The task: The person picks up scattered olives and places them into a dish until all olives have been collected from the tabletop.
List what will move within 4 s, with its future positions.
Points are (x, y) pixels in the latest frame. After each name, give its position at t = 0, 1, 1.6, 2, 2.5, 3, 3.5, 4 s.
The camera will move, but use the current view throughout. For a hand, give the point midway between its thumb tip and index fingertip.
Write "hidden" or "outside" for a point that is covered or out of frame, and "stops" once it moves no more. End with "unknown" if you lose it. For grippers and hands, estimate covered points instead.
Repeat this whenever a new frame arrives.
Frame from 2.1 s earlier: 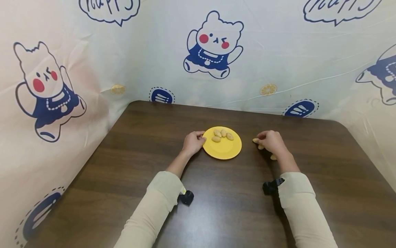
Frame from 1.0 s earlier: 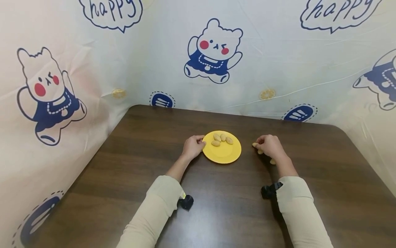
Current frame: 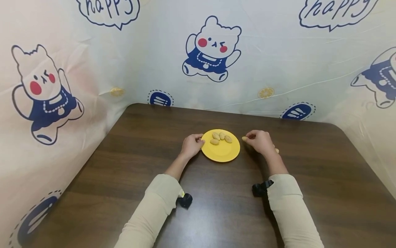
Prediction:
yellowish olive: (244, 138) (227, 140) (222, 142) stops
right hand: (239, 138) (222, 140) (217, 143) (216, 143) (216, 144) (217, 143) (227, 142) (253, 138)

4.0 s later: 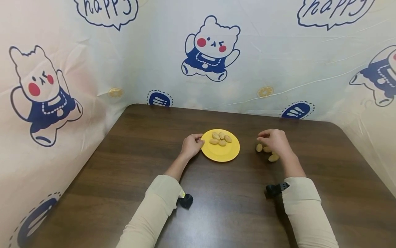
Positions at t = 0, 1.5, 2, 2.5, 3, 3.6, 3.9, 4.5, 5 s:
yellowish olive: hidden (269, 146) (267, 141) (255, 138) (241, 138) (231, 141) (230, 143) stops
right hand: (253, 138) (265, 146) (261, 141) (249, 137) (235, 137) (226, 140) (224, 142) stops

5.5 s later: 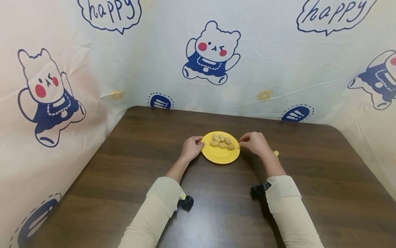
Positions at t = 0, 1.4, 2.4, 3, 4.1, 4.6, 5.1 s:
yellowish olive: hidden (258, 150) (244, 143) (232, 143) (217, 146) (214, 148) (214, 149)
right hand: (234, 143) (252, 148) (238, 141) (227, 142) (210, 145) (207, 147) (206, 147)

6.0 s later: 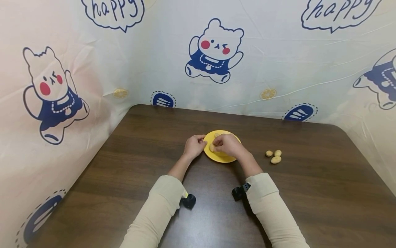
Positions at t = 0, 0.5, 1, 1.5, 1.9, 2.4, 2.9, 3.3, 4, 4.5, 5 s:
yellowish olive: (278, 153) (278, 153) (278, 153) (278, 153) (278, 153) (278, 153) (278, 153) (277, 152) (277, 152) (276, 149) (269, 146)
right hand: (207, 148) (208, 147) (217, 146) (229, 143) (245, 142) (264, 144) (273, 147) (272, 150) (272, 152) (272, 147) (264, 143)

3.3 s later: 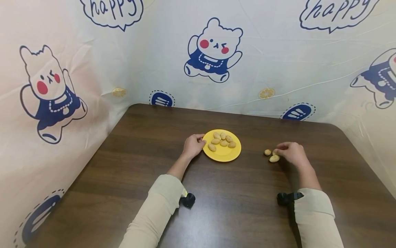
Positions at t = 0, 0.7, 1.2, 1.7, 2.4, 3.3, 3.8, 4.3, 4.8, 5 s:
yellowish olive: (276, 152) (276, 152) (275, 148) (268, 145) (251, 140) (230, 139) (222, 145) (220, 148) stops
right hand: (271, 150) (271, 151) (271, 146) (263, 142) (245, 138) (224, 137) (215, 144) (211, 147) stops

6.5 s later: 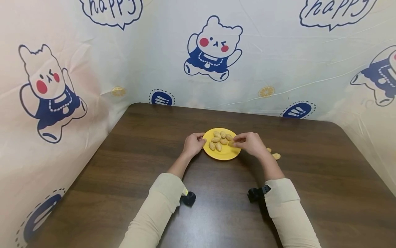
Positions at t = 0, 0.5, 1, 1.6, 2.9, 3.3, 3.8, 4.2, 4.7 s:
yellowish olive: (276, 156) (276, 156) (276, 156) (275, 157) (274, 154) (270, 147) (258, 145) (249, 144) (237, 143)
right hand: (227, 143) (252, 140) (269, 145) (270, 154) (270, 153) (267, 146) (255, 144) (245, 143) (234, 142)

